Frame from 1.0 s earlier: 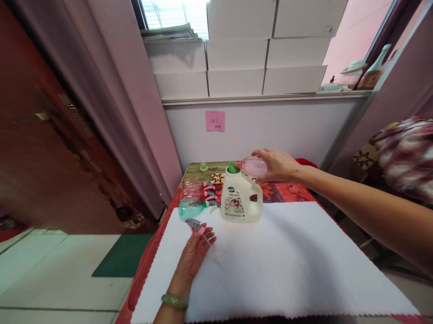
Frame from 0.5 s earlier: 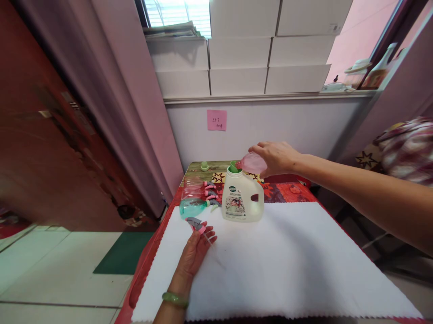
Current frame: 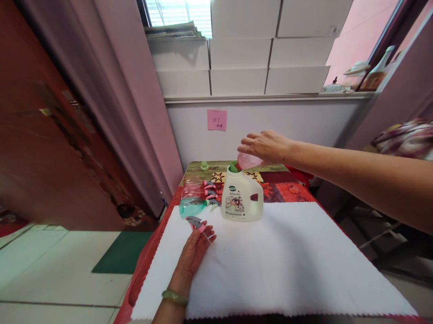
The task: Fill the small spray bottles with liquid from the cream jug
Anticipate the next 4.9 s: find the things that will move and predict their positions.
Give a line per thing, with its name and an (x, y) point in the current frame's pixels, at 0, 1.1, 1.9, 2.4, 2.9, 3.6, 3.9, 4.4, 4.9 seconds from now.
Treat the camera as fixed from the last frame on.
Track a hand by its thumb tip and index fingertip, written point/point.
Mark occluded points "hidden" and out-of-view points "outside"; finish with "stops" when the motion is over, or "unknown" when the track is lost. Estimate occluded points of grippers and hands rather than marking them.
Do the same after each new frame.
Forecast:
pink translucent spray bottle body: (248, 159) (241, 159) (248, 158) (261, 170) (266, 252) (266, 250) (264, 243) (260, 241) (262, 247)
pink and grey spray head with tube: (198, 224) (199, 224) (198, 225) (196, 224) (177, 201) (211, 198) (227, 206) (230, 212) (232, 214)
left hand: (199, 228)/(205, 224) (200, 228)/(205, 223) (199, 228)/(205, 224) (198, 226)/(203, 222) (182, 201)/(188, 196) (220, 200)/(222, 199) (236, 211)/(238, 208) (239, 217)/(242, 212) (240, 222)/(245, 217)
right hand: (253, 158)/(243, 153) (241, 156)/(231, 159) (249, 163)/(238, 153) (259, 184)/(264, 162) (264, 273)/(268, 240) (263, 270)/(269, 235) (259, 261)/(267, 227) (253, 258)/(264, 225) (254, 260)/(260, 230)

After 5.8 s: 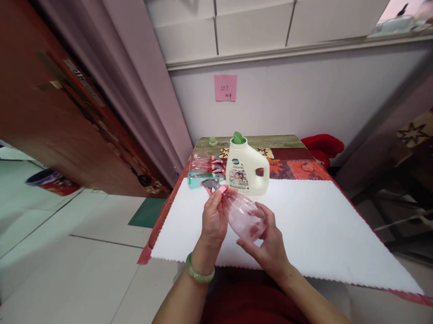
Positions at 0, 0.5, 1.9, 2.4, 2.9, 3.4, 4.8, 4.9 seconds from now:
pink translucent spray bottle body: (244, 216) (245, 219) (213, 210) (187, 200) (186, 200) (190, 192) (199, 171) (199, 171)
pink and grey spray head with tube: (214, 185) (216, 184) (226, 185) (207, 188) (208, 189) (211, 185) (216, 172) (216, 172)
left hand: (220, 189)/(227, 187) (222, 193)/(230, 189) (216, 222)/(205, 205) (187, 210)/(186, 196) (188, 221)/(174, 205) (193, 203)/(180, 185) (193, 177)/(176, 164) (195, 168)/(185, 159)
right hand: (238, 237)/(255, 205) (265, 209)/(233, 227) (241, 238)/(241, 224) (249, 236)/(247, 233) (249, 235)/(247, 233) (248, 236)/(247, 234) (260, 217)/(258, 214) (273, 193)/(277, 185)

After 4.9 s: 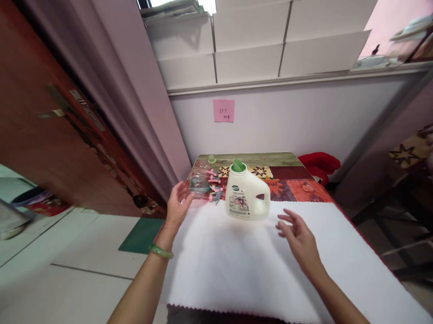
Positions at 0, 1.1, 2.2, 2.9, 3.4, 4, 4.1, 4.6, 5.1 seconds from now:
cream jug with green spout: (246, 193) (226, 207) (182, 222) stops
left hand: (195, 194)/(185, 183) (235, 218)/(227, 224) (200, 251)/(183, 239) (228, 260)/(217, 234) (252, 235)/(245, 215) (254, 239)/(245, 219) (252, 237)/(244, 219) (252, 241)/(249, 223) (251, 212)/(252, 219)
right hand: (278, 224)/(281, 212) (247, 251)/(240, 246) (269, 241)/(273, 223) (314, 224)/(326, 211) (271, 234)/(276, 212) (265, 241)/(269, 220) (267, 240)/(270, 220) (255, 245)/(256, 226) (278, 208)/(264, 217)

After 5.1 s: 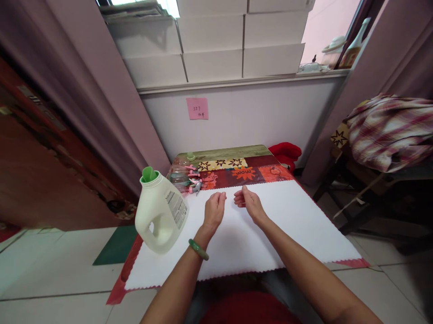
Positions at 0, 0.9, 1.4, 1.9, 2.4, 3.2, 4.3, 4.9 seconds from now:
pink translucent spray bottle body: (181, 187) (181, 187) (181, 187) (181, 187) (181, 187) (181, 187) (184, 190) (233, 191)
pink and grey spray head with tube: (196, 187) (196, 187) (196, 187) (196, 187) (196, 187) (196, 187) hidden (229, 174)
left hand: (224, 193)/(226, 200) (230, 201)/(230, 208) (216, 149)/(227, 169) (212, 145)/(227, 170) (224, 166)/(230, 184) (214, 198)/(207, 189) (201, 184)/(202, 179) (229, 170)/(225, 172)
right hand: (244, 185)/(235, 197) (233, 203)/(233, 210) (241, 142)/(234, 167) (240, 140)/(235, 167) unknown

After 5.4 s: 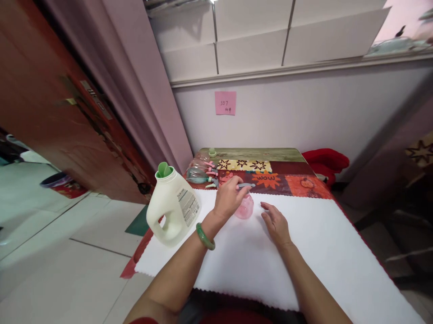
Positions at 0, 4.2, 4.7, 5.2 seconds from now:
pink and grey spray head with tube: (245, 187) (239, 196) (248, 186) (260, 183)
right hand: (263, 213)/(261, 204) (248, 195)/(251, 198) (260, 186)/(263, 186) (273, 182)/(277, 184)

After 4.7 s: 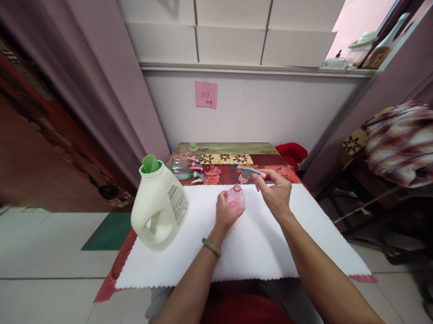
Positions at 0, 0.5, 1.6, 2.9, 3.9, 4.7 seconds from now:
pink and grey spray head with tube: (250, 173) (259, 169) (278, 166) hidden (276, 198) (278, 200)
right hand: (255, 174)/(256, 174) (266, 169)/(268, 171) (292, 164)/(292, 167) unknown

